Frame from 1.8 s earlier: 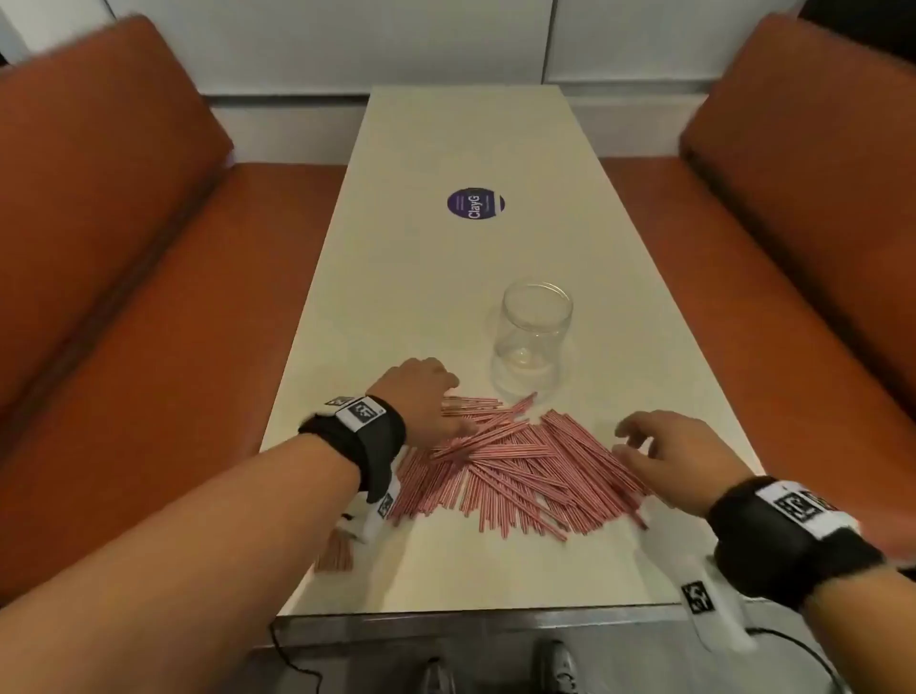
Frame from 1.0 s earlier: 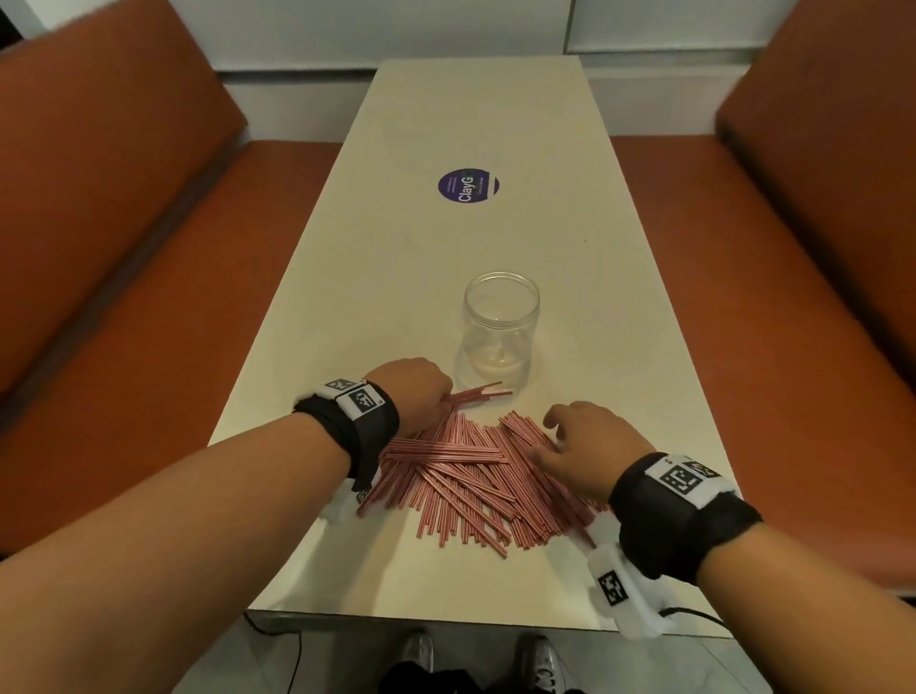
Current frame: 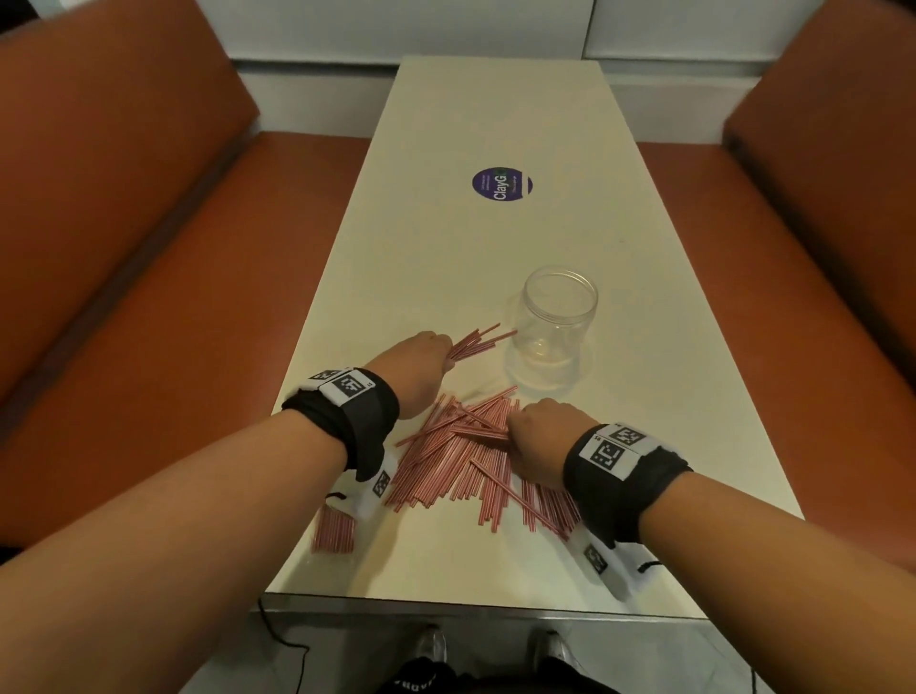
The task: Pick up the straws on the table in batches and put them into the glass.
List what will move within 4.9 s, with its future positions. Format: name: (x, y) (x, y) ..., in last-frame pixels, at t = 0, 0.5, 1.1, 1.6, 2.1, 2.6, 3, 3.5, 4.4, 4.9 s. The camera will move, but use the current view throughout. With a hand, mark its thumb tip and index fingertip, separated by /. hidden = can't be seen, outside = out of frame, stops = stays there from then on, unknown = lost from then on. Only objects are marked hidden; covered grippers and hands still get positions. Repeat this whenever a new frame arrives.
bunch of red straws: (462, 346) (453, 319) (485, 304) (533, 183) (570, 260) (561, 279) (561, 279) (561, 279) (561, 279) hidden
bunch of red straws: (498, 429) (520, 384) (616, 293) (669, 236) (693, 250) (719, 187) (675, 178) (593, 308) (610, 201) (555, 295)
left hand: (446, 357)/(440, 364) (442, 329)/(446, 341) (474, 315)/(484, 331) (549, 160)/(556, 194) (584, 233)/(591, 241) (573, 258)/(596, 304) (575, 238)/(636, 304) (654, 181)/(643, 194) (527, 307)/(521, 273) (536, 319)/(527, 277)
right hand: (507, 447)/(517, 444) (534, 406)/(538, 408) (603, 305)/(592, 322) (654, 231)/(646, 275) (676, 249)/(671, 290) (697, 186)/(698, 231) (647, 182)/(642, 236) (559, 252)/(559, 293) (586, 191)/(590, 227) (551, 233)/(545, 248)

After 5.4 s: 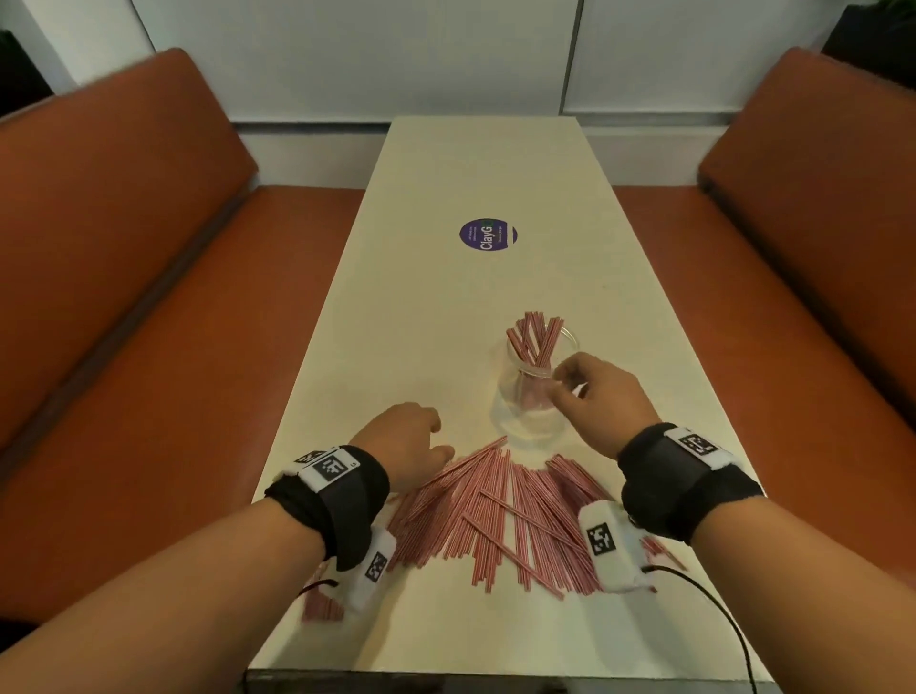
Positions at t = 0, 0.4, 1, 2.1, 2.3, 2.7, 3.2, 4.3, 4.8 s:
bunch of red straws: hidden hidden (464, 469) (475, 355) (518, 263) (552, 285) (542, 284) hidden hidden
bunch of red straws: hidden hidden (585, 488) (611, 381) (619, 354) (635, 351) (630, 351) (572, 281) hidden
left hand: (455, 443)/(440, 423) (462, 474)/(444, 460) (453, 487)/(438, 498) (478, 353)/(492, 364) (528, 256)/(537, 283) (564, 280)/(572, 287) (547, 275)/(566, 285) (548, 376)/(522, 329) (512, 398)/(484, 347)
right hand: (549, 381)/(554, 378) (579, 495)/(607, 480) (589, 484)/(599, 488) (617, 402)/(618, 403) (622, 374)/(621, 378) (637, 369)/(633, 376) (631, 369)/(625, 374) (560, 277)/(547, 280) (568, 282)/(564, 281)

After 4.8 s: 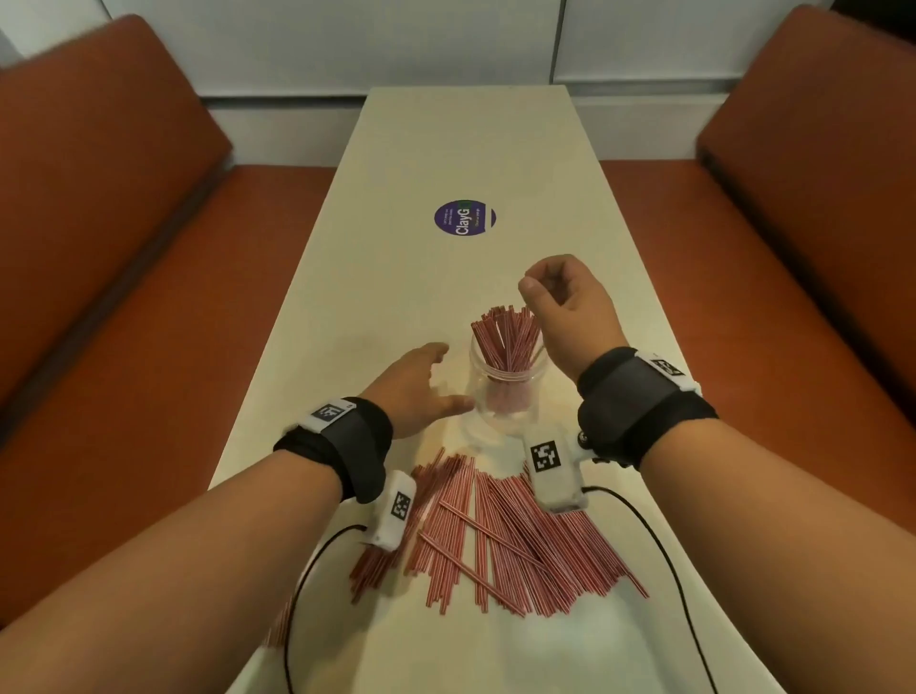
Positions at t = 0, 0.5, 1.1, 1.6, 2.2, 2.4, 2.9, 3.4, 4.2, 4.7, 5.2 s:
bunch of red straws: hidden hidden hidden (435, 493) (439, 487) (437, 479) (427, 371) (520, 274) hidden hidden hidden
bunch of red straws: hidden hidden hidden (538, 500) (537, 492) (544, 481) (576, 406) (603, 344) (528, 280) hidden hidden
left hand: (475, 403)/(448, 345) (477, 564)/(490, 533) (463, 503)/(446, 515) (472, 531)/(408, 509) (420, 505)/(425, 517) (417, 496)/(424, 499) (433, 390)/(442, 391) (534, 273)/(545, 281) (531, 382)/(504, 329) (522, 382)/(495, 318) (513, 386)/(470, 318)
right hand: (529, 278)/(526, 277) (562, 495)/(581, 477) (543, 501)/(564, 493) (511, 526)/(550, 483) (534, 505)/(552, 492) (545, 497)/(559, 487) (580, 434)/(582, 430) (598, 354)/(599, 371) (511, 281)/(497, 286) (478, 325)/(476, 281) (481, 285)/(485, 280)

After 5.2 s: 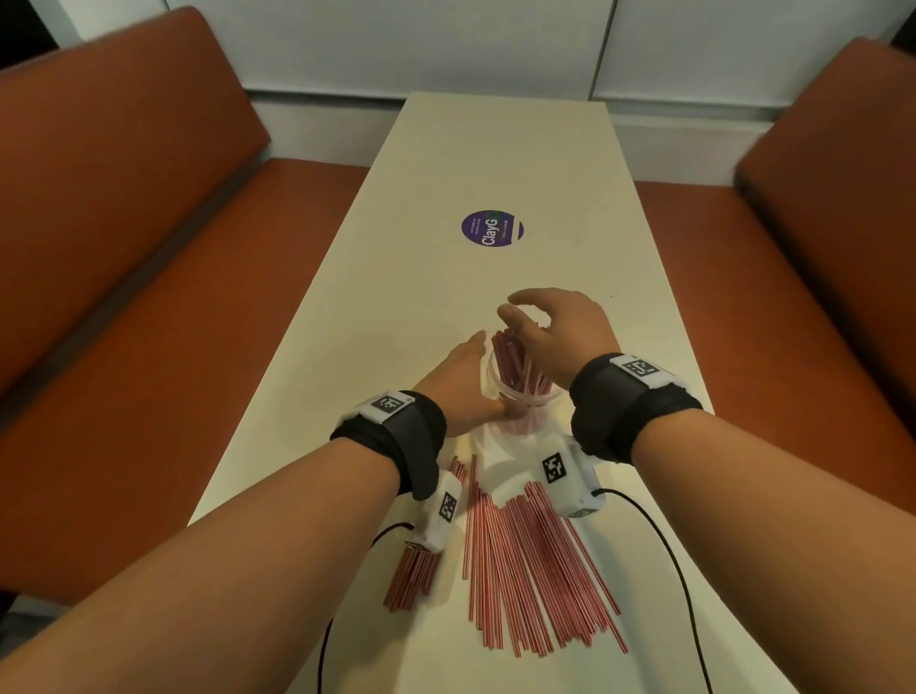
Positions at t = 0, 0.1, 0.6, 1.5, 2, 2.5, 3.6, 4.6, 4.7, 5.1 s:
bunch of red straws: hidden hidden hidden (465, 501) (473, 362) (547, 331) hidden hidden hidden hidden
bunch of red straws: hidden hidden hidden (560, 509) (587, 451) (607, 419) (536, 345) hidden hidden hidden
bunch of red straws: hidden hidden hidden hidden hidden hidden hidden (489, 499) (487, 499) (472, 469)
bunch of red straws: hidden hidden hidden hidden hidden hidden hidden (557, 515) (556, 513) (569, 481)
left hand: (528, 407)/(489, 332) (503, 407)/(460, 346) (519, 553)/(444, 557) (445, 511)/(441, 527) (480, 363)/(490, 370) (557, 323)/(573, 310) (535, 405)/(515, 342) (480, 528)/(476, 541) (474, 523)/(473, 541) (464, 495)/(462, 496)
right hand: (504, 302)/(508, 296) (527, 312)/(539, 311) (529, 535)/(580, 524) (558, 526)/(569, 523) (589, 479)/(588, 482) (605, 438)/(594, 452) (540, 302)/(533, 294) (558, 535)/(572, 519) (567, 530)/(572, 522) (576, 512)/(576, 509)

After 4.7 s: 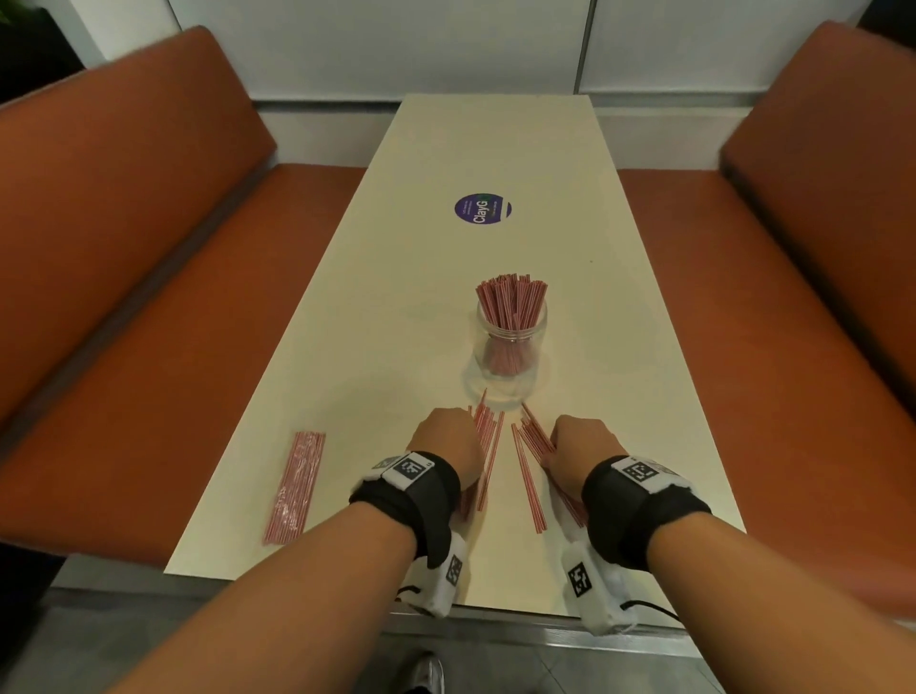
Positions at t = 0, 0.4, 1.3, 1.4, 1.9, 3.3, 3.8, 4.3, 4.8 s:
bunch of red straws: (478, 424) (465, 401) (532, 300) hidden hidden hidden hidden hidden hidden
bunch of red straws: (540, 436) (550, 409) (605, 334) (600, 331) (541, 233) hidden hidden hidden hidden
bunch of red straws: hidden hidden hidden hidden hidden hidden (487, 424) (476, 423) (458, 309)
bunch of red straws: hidden hidden hidden hidden hidden hidden (533, 448) (539, 443) (572, 355)
left hand: (467, 441)/(466, 453) (458, 418)/(457, 421) (530, 248)/(548, 239) (523, 233)/(533, 224) (517, 326)/(481, 283) (475, 366)/(441, 349) (490, 448)/(471, 449) (460, 433)/(455, 436) (465, 310)/(475, 317)
right hand: (548, 448)/(554, 444) (556, 432)/(557, 434) (600, 344)/(591, 362) (594, 342)/(585, 361) (531, 233)/(514, 234) (542, 290)/(554, 271) (532, 471)/(552, 455) (556, 459)/(557, 455) (574, 374)/(572, 382)

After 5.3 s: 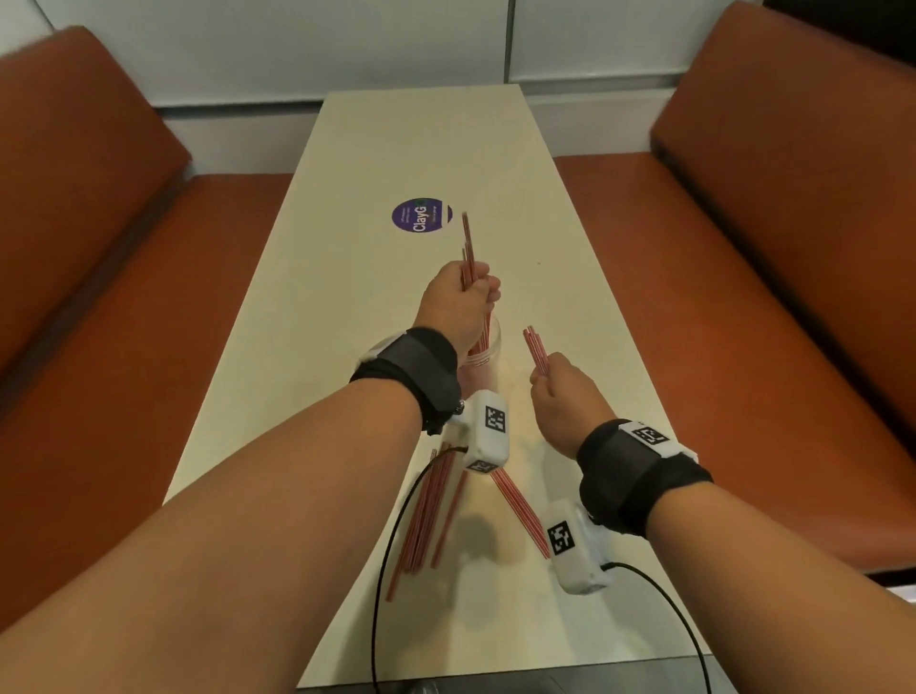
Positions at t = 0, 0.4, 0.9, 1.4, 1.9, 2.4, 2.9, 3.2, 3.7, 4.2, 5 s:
bunch of red straws: (538, 351) (531, 319) (469, 313) hidden hidden hidden hidden hidden hidden hidden hidden
bunch of red straws: (426, 512) (426, 512) (426, 512) (426, 512) (426, 512) (431, 497) (452, 464) (455, 463) (445, 449) (446, 392) (474, 324)
bunch of red straws: (524, 515) (524, 515) (524, 515) (524, 515) (524, 515) (516, 510) (491, 488) (484, 478) (487, 464) (502, 446) (508, 445)
left hand: (477, 281)/(490, 272) (467, 330)/(409, 292) (473, 368)/(452, 314) (467, 362)/(449, 313) (464, 371)/(431, 313) (462, 498)/(422, 502) (429, 488)/(428, 489) (434, 478)/(431, 480) (442, 469)/(430, 457) (444, 404)/(454, 411) (468, 264)/(462, 242)
right hand: (539, 368)/(535, 382) (518, 322)/(509, 336) (469, 268)/(465, 258) (440, 303)/(435, 270) (421, 304)/(418, 283) (495, 479)/(527, 468) (507, 503)/(516, 497) (513, 475)/(513, 480) (511, 478)/(514, 469) (524, 455)/(516, 441) (520, 456)/(518, 449)

